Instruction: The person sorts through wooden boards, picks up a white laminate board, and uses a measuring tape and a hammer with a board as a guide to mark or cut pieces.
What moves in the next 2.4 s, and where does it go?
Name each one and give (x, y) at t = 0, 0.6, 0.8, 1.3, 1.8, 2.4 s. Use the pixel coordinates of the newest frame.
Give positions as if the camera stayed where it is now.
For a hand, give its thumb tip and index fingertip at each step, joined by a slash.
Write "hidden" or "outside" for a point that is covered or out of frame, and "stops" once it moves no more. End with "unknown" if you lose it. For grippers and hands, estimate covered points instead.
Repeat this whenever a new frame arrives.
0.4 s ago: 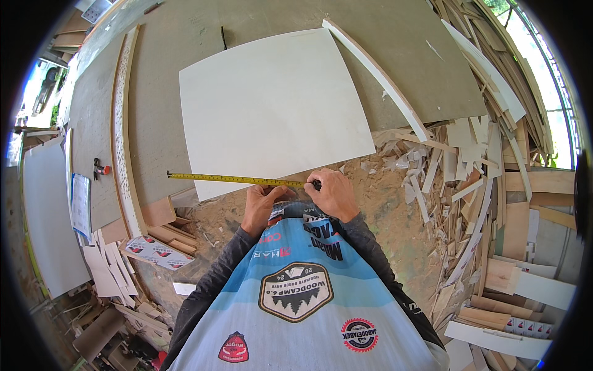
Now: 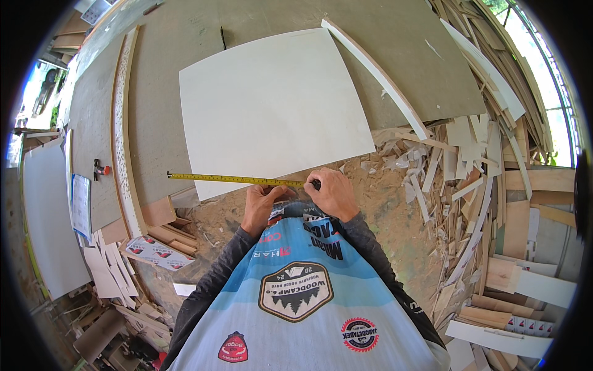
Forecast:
left hand: (284, 187)/(289, 189) (284, 187)/(290, 189) (284, 186)/(290, 189) (284, 186)/(290, 188) (285, 186)/(290, 188) (287, 179)/(282, 172)

